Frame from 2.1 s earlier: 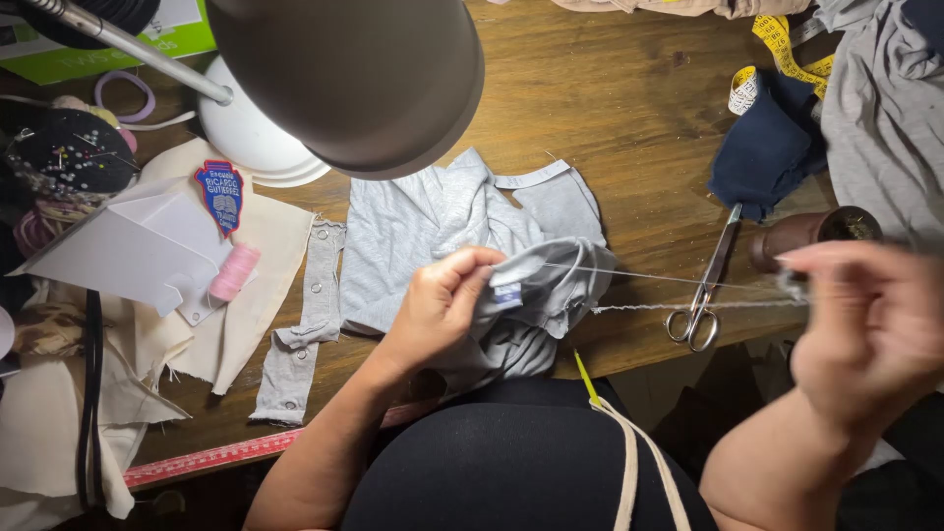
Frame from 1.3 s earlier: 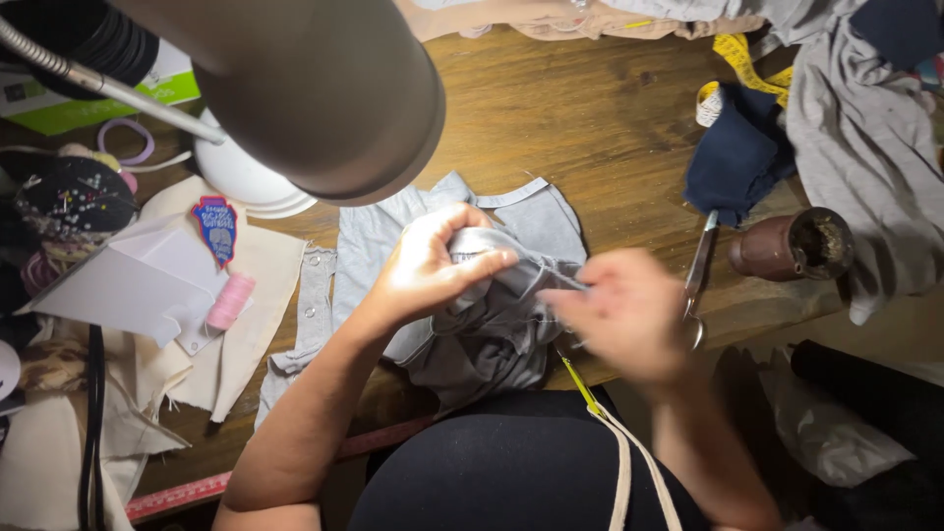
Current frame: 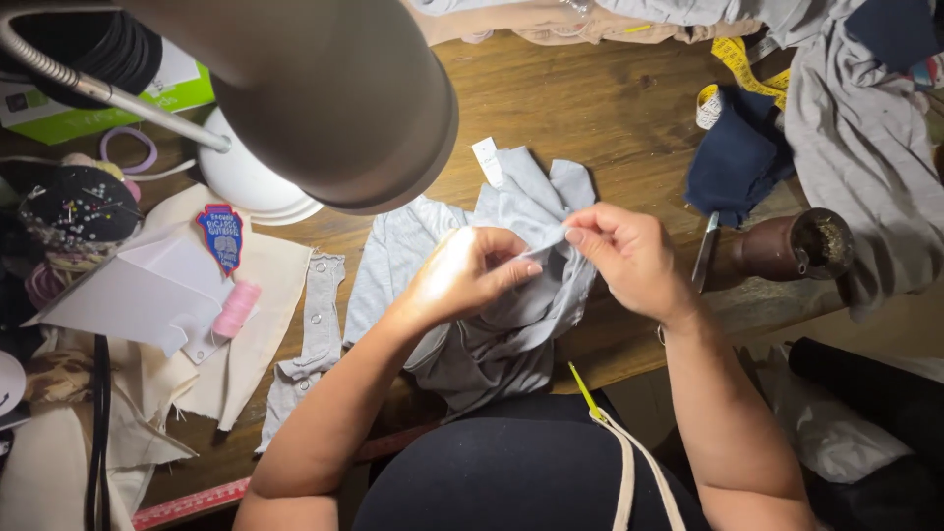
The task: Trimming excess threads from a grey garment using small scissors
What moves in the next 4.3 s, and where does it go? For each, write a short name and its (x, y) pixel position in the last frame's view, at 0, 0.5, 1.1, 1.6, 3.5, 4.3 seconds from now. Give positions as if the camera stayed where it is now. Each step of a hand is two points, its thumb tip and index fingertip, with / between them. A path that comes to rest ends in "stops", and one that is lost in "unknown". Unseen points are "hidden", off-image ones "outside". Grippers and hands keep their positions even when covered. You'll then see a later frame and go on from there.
loose grey thread strands: hidden (713, 311) (651, 328) (611, 296) (664, 386) (630, 319)
left hand: (532, 273)/(528, 260) (519, 275)/(520, 285) (522, 267)/(508, 292) (510, 261)/(496, 288) (476, 238)/(485, 236) (474, 242)/(476, 213)
right hand: (566, 228)/(553, 231) (837, 377)/(854, 361) (774, 473)/(749, 500) (635, 302)/(636, 314) outside/(903, 364) (688, 304)/(695, 296)

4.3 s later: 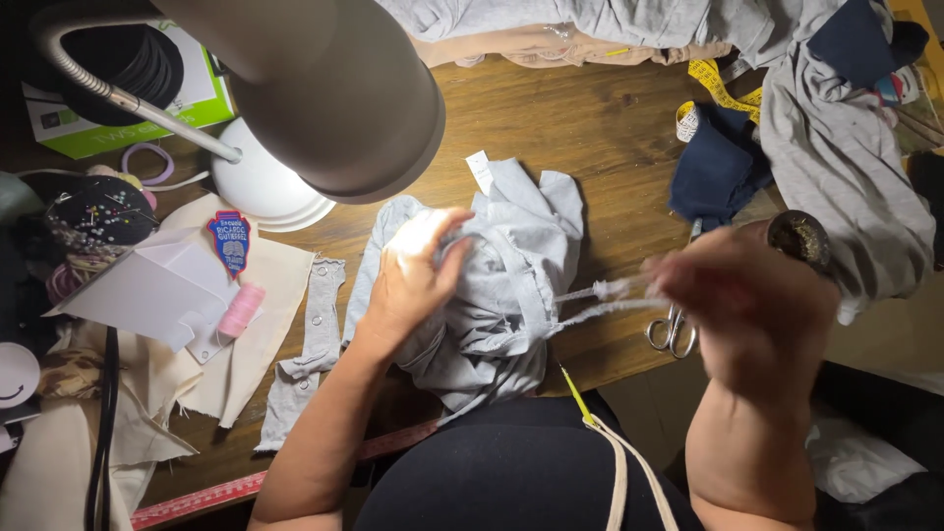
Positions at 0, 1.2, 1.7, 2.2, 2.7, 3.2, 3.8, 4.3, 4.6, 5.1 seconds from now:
grey garment: (484, 283) (480, 279) (470, 267) (452, 258) (460, 272) (458, 268) stops
small yellow thread snips: (575, 394) (575, 394) (575, 394) (575, 394) (575, 394) (575, 394) (575, 394) (569, 376) (592, 333) (572, 304)
left hand: (467, 241)/(468, 214) (474, 351)/(462, 365) (542, 292)/(545, 316) (551, 289)/(542, 294) (533, 333)/(488, 311) (522, 307)/(524, 294) (525, 300)/(528, 293) (509, 300)/(525, 305) (517, 290)/(522, 312) (524, 294)/(534, 308)
right hand: (659, 281)/(666, 275) (613, 266)/(616, 259) (535, 325)/(544, 275) (529, 312)/(529, 283) (601, 237)/(583, 244) (536, 295)/(534, 294) (539, 256)/(537, 262) (556, 399)/(590, 379) (604, 352)/(599, 347) (584, 315)/(586, 309)

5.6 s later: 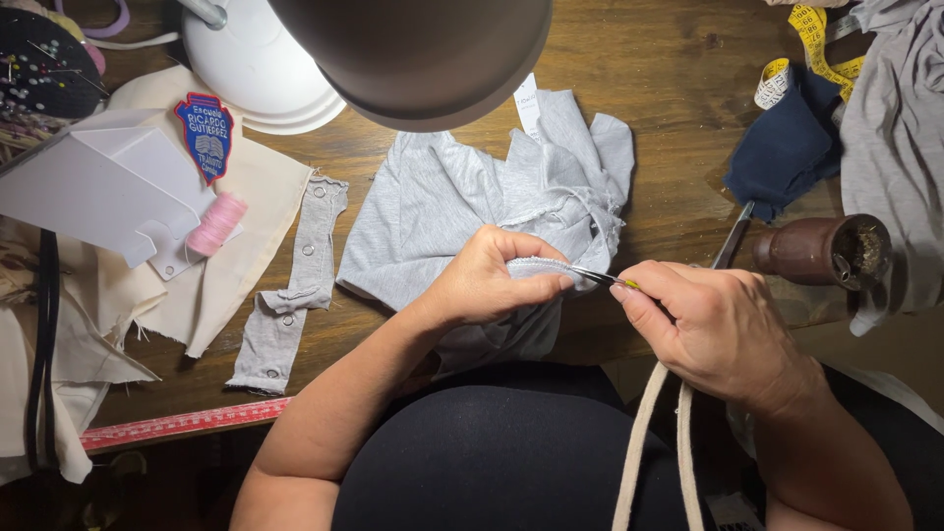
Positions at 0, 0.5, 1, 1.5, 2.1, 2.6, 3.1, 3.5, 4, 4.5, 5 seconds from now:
small yellow thread snips: (619, 282) (616, 279) (595, 284) (593, 284) (588, 286) (585, 287) (582, 289) (580, 288) (605, 296) (635, 304) (601, 289)
left hand: (567, 282)/(571, 277) (565, 285)/(573, 276) (571, 285)/(580, 281) (571, 290)/(576, 286) (565, 295)/(570, 291) (569, 295)/(572, 291) (574, 300)/(573, 293) (575, 303)/(571, 298) (558, 296)/(568, 286) (560, 284)/(573, 283) (552, 278)/(562, 297)
right hand: (622, 290)/(627, 289) (613, 282)/(596, 287) (601, 273)/(611, 319) (597, 275)/(614, 320) (592, 276)/(610, 322) (585, 275)/(601, 322) (584, 281)/(604, 326) (580, 283)/(598, 328) (660, 265)/(636, 295) (612, 300)/(605, 286) (610, 299)/(619, 314)

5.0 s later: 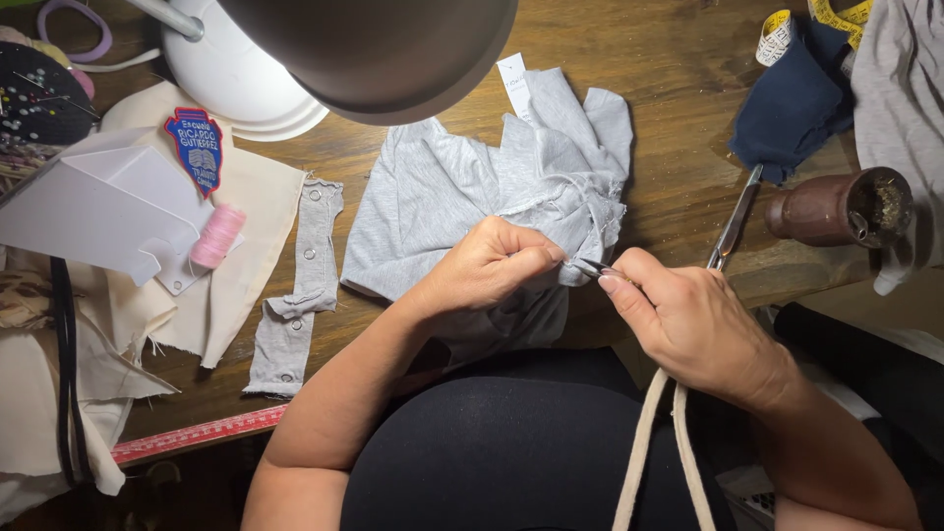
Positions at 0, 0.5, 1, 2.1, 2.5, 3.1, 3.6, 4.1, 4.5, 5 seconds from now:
small yellow thread snips: (600, 271) (596, 270) (594, 268) (594, 275) (589, 274) (603, 356) (608, 371) stops
loose grey thread strands: hidden hidden hidden hidden hidden hidden hidden (637, 227) (697, 165) hidden
left hand: (551, 264)/(564, 282) (549, 260)/(553, 283) (558, 275)/(565, 273) (568, 279)/(572, 276) (571, 276)/(570, 275) (562, 276)/(562, 278) (551, 279)/(559, 271) (559, 276)/(559, 268) stops
right hand: (612, 280)/(623, 295) (604, 273)/(616, 289) (602, 276)/(617, 290) (611, 263)/(602, 310) (598, 270)/(619, 305) (614, 368)/(611, 391) (573, 265)/(576, 269) (646, 210)/(627, 224) (823, 131)/(814, 129) (596, 288)/(587, 255)

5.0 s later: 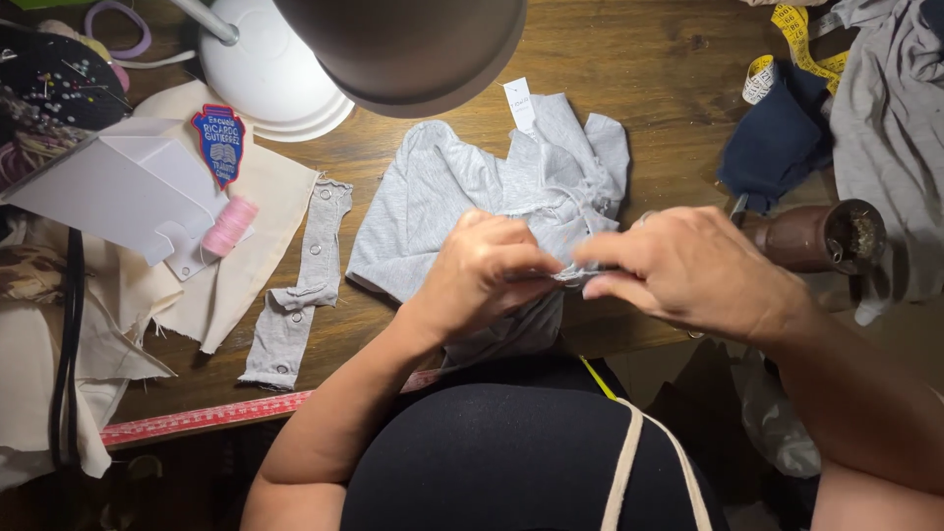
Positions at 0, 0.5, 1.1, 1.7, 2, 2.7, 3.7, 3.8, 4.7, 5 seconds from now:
loose grey thread strands: hidden hidden hidden hidden hidden (560, 314) (612, 277) (600, 267) hidden hidden
left hand: (554, 283)/(554, 268) (514, 306)/(527, 307) (521, 287)/(539, 303) (512, 305)/(513, 306) (507, 299)/(512, 303) (523, 307)/(518, 315) (558, 282)/(528, 303) (567, 286)/(562, 285) (569, 309)/(567, 299) (592, 329)/(584, 329)
right hand: (586, 292)/(579, 261) (642, 298)/(602, 316) (563, 270)/(559, 279) (519, 307)/(511, 304) (526, 307)/(519, 308) (589, 329)/(583, 328) (665, 259)/(664, 267) (612, 265)/(614, 245) (613, 318)/(656, 334) (616, 332)/(671, 341)

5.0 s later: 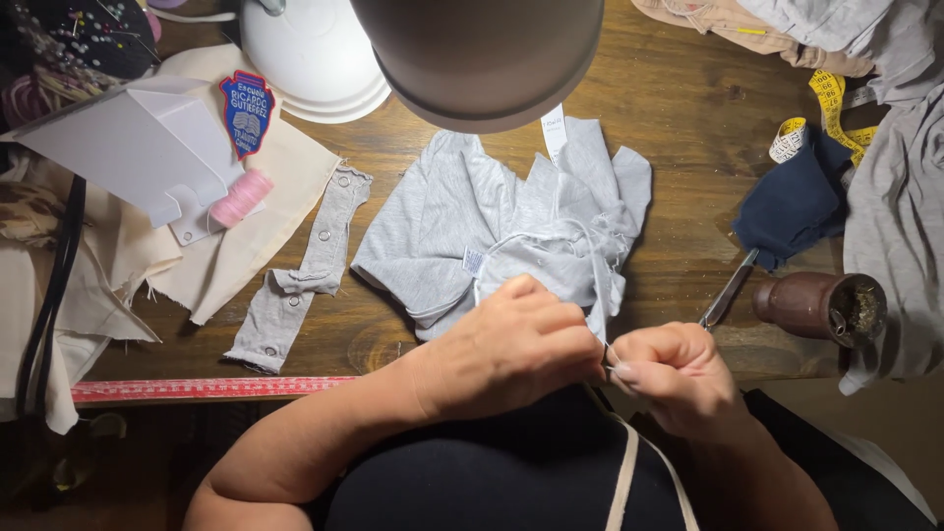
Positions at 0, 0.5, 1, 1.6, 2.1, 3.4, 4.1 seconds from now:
loose grey thread strands: hidden (745, 353) (592, 257) (585, 272) (718, 319) (684, 335) (632, 350)
left hand: (596, 368)/(587, 365) (538, 366)/(510, 351) (562, 342)/(533, 314) (559, 333)/(539, 302) (556, 335)/(532, 308) (581, 331)/(548, 300) (604, 343)/(598, 316)
right hand: (617, 372)/(670, 390) (906, 384)/(868, 402) (577, 275)/(603, 237) (584, 269)/(582, 265) (930, 349)/(937, 330) (727, 409)/(688, 402) (628, 339)/(648, 379)

